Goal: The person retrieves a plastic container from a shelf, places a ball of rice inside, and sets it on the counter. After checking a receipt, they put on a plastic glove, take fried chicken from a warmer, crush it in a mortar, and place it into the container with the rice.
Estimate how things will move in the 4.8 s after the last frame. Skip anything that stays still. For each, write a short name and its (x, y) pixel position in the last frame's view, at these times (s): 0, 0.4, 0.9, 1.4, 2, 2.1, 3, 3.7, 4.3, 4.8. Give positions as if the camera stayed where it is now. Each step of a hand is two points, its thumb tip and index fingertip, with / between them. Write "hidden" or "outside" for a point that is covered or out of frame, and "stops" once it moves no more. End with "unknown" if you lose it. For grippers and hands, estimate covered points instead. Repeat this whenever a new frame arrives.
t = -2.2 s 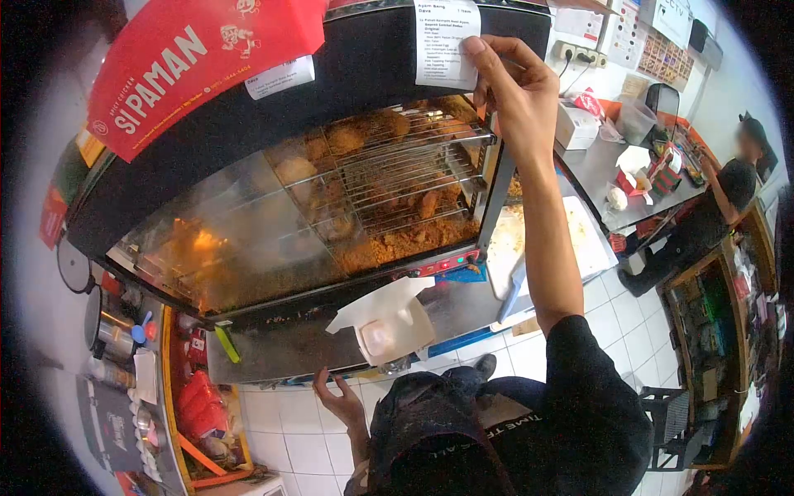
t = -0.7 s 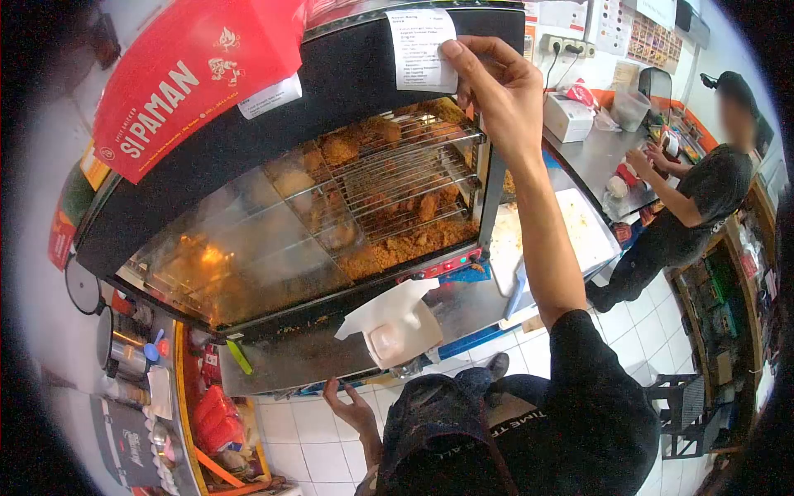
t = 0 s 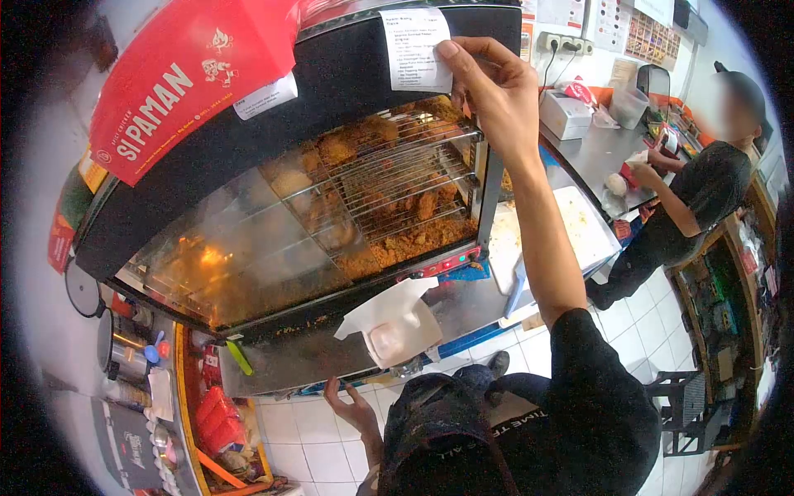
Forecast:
left hand: (347, 383)/(336, 377) (348, 383)/(337, 377) (347, 385)/(336, 378) (339, 385)/(329, 379) (417, 390)/(410, 383) (417, 386)/(411, 383) (395, 374)/(393, 367) (330, 400)/(320, 393) (493, 301)/(482, 286) (532, 298)/(536, 283)
right hand: (448, 45)/(442, 45) (450, 48)/(445, 48) (450, 49)/(446, 50) (489, 55)/(482, 47) (432, 383)/(434, 384) (430, 400)/(436, 398) (432, 335)/(427, 331) (499, 222)/(501, 219) (542, 218)/(522, 213) (511, 300)/(502, 270)

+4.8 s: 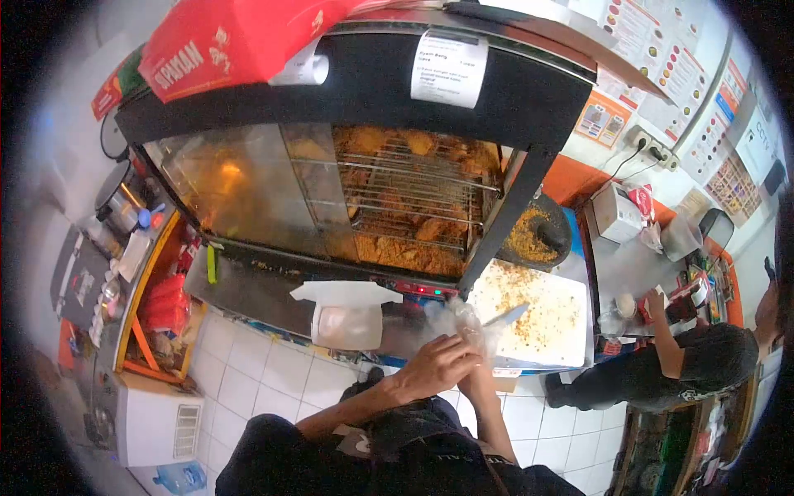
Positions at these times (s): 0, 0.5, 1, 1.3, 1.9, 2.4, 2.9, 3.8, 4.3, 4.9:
sliding glass warmer door: (248, 186) (248, 186) (248, 186) (244, 197) (329, 187) stops
left hand: (465, 366)/(477, 355) (401, 367)/(398, 357) (201, 253)/(193, 245) (214, 206)/(204, 199) (231, 296)/(227, 283) (207, 304)/(205, 295) (193, 283)/(181, 264) (202, 284)/(198, 273) (197, 281)/(193, 272) (194, 289)/(190, 282)
right hand: (452, 355)/(462, 325) (446, 294)/(401, 262) (287, 267)/(262, 247) (202, 271)/(219, 245) (177, 220)/(169, 202) (206, 222)/(198, 207) (190, 235)/(192, 230) (199, 238)/(199, 240) (195, 235)/(206, 217) (191, 179)/(195, 174)

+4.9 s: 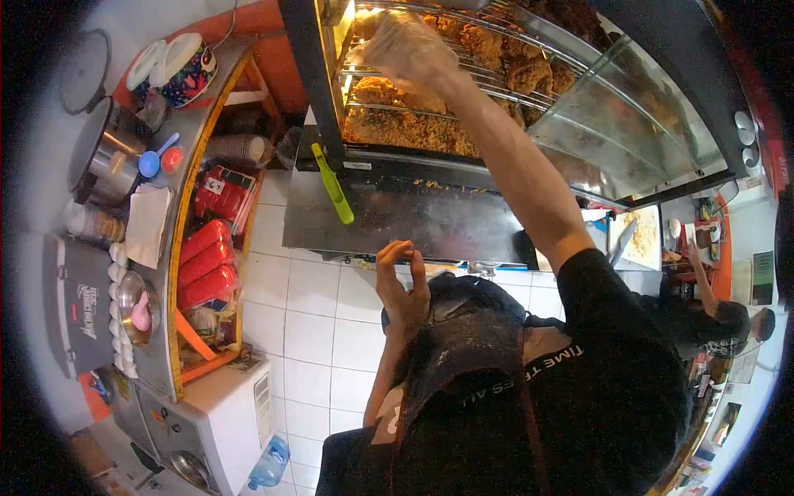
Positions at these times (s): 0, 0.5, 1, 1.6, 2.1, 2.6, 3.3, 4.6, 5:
large craggy fried chicken piece: (387, 43) (494, 135) (458, 58) (411, 46) (411, 46) (411, 46) hidden hidden hidden
golden fried chicken piece: (484, 47) hidden hidden (480, 57) (476, 62) (539, 102) (677, 241) (688, 177) (688, 177)
dark stone pestle: hidden hidden hidden hidden hidden hidden (690, 199) (639, 156) (635, 148)
left hand: (415, 251)/(408, 242) (433, 239)/(428, 228) (462, 232)/(458, 221) (392, 253)/(381, 244) (406, 243)/(404, 237) (428, 232)/(422, 222) (574, 229)/(572, 218) (617, 274)/(614, 273) (618, 287)/(618, 285)
right hand: (367, 55)/(364, 47) (548, 119)/(485, 115) (463, 87)/(466, 60) (454, 59)/(458, 43) (467, 71)/(470, 37) (526, 123)/(551, 99) (681, 244)/(674, 235) (643, 149)/(642, 140) (637, 144)/(635, 139)

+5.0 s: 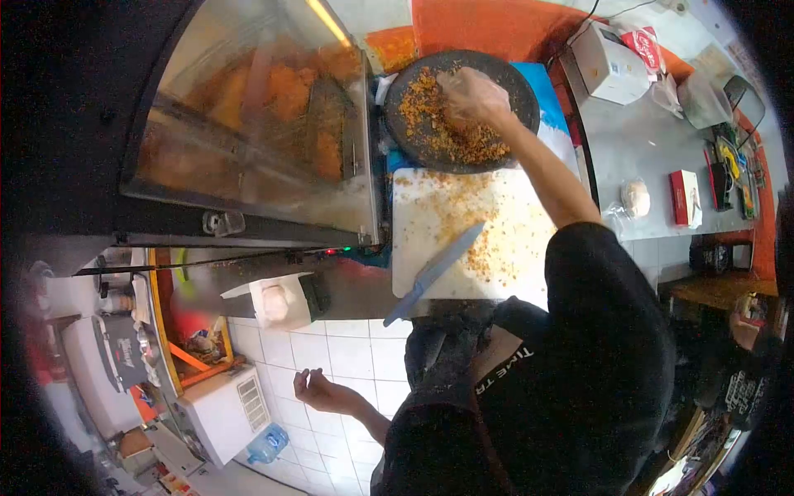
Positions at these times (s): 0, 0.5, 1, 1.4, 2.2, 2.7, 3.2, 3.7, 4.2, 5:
white paper takeaway box: (279, 301) (279, 301) (279, 301) (279, 301) (279, 301) (279, 301) (279, 301) (279, 301) (284, 291) (290, 319)
golden fried chicken piece: (465, 124) (465, 124) (465, 124) (465, 124) (452, 134) (441, 189) (224, 388) (204, 376) (233, 437) (233, 437)
dark stone pestle: (462, 94) (451, 101) (465, 90) (467, 84) (489, 105) stops
left hand: (312, 369)/(302, 369) (323, 366)/(313, 365) (320, 376)/(311, 376) (320, 372)/(310, 373) (315, 384)/(305, 385) (297, 375)/(287, 377) (251, 363)/(242, 361) (240, 370)/(234, 368) (256, 287)/(262, 277) (251, 325)/(259, 306)
right hand: (443, 91)/(456, 80) (443, 107)/(443, 91) (447, 92)/(457, 77) (453, 86)/(466, 70) (453, 116)/(448, 94) (487, 113)/(458, 105) (279, 309)/(279, 305) (266, 314)/(254, 294) (309, 295)/(303, 279) (321, 317)/(324, 293)

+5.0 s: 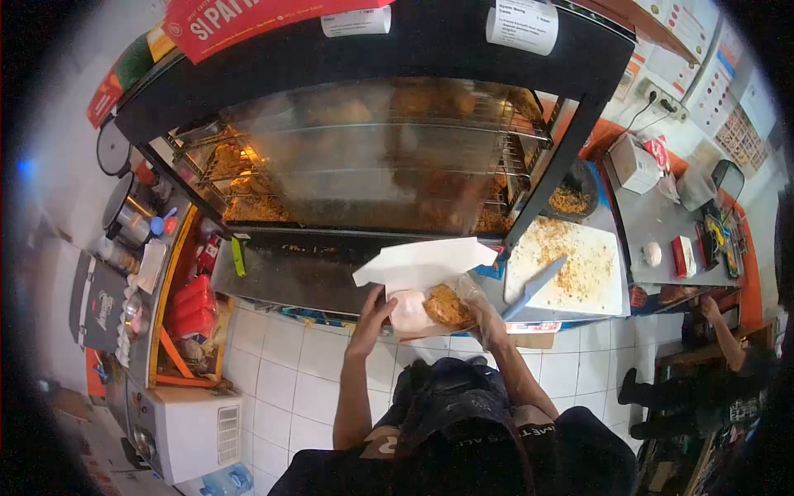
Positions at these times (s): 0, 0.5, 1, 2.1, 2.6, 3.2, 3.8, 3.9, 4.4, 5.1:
white paper takeaway box: (426, 298) (470, 293) (497, 289) (592, 308) (649, 327) (695, 281) (685, 245) stops
white order receipt: (522, 25) (522, 25) (506, 36) (591, 261) (641, 340) (683, 285) (684, 241) (684, 241) (684, 241) hidden
plastic-wrapped rice ball: (651, 254) (651, 254) (651, 254) (651, 254) (651, 254) (651, 254) (651, 254) (651, 253) (663, 234) (659, 231)
left hand: (386, 292)/(384, 284) (410, 147)/(393, 121) (506, 44)/(505, 37) (608, 263)/(611, 252) (664, 333)/(669, 330) (696, 273)/(694, 270) (653, 257)/(644, 238) (653, 264)/(644, 239) (670, 247)/(658, 229) (607, 341)/(590, 324)
right hand: (469, 294)/(462, 281) (515, 306)/(501, 296) (538, 309)/(524, 300) (612, 336)/(596, 321) (656, 358)/(649, 348) (694, 305)/(689, 301) (693, 262)/(689, 265) (691, 270)/(689, 275) (701, 316)/(694, 314) (637, 303)/(606, 291)

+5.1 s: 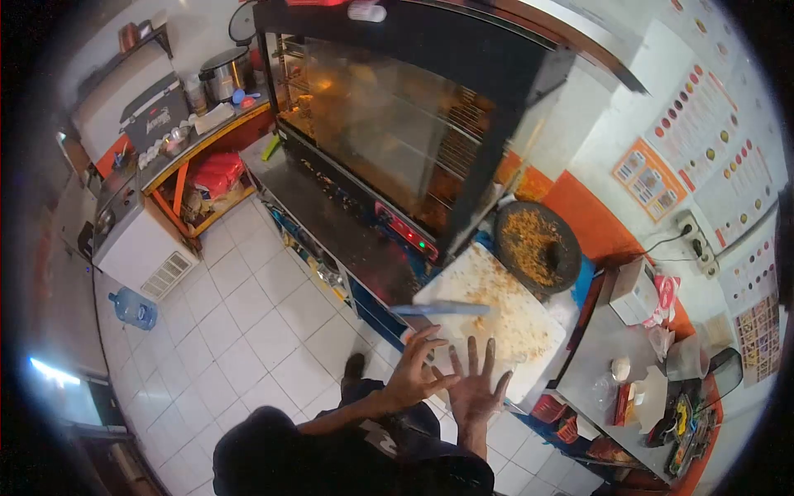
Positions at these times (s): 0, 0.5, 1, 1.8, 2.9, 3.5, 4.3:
left hand: (456, 379)/(447, 344) (342, 283)/(342, 275) (332, 162)/(329, 153) (366, 28)/(369, 15) (353, 22)/(362, 20) stops
right hand: (515, 370)/(492, 337) (368, 238)/(368, 220) (361, 228)/(365, 205) (379, 199)/(387, 192) (385, 203)/(392, 196) unknown

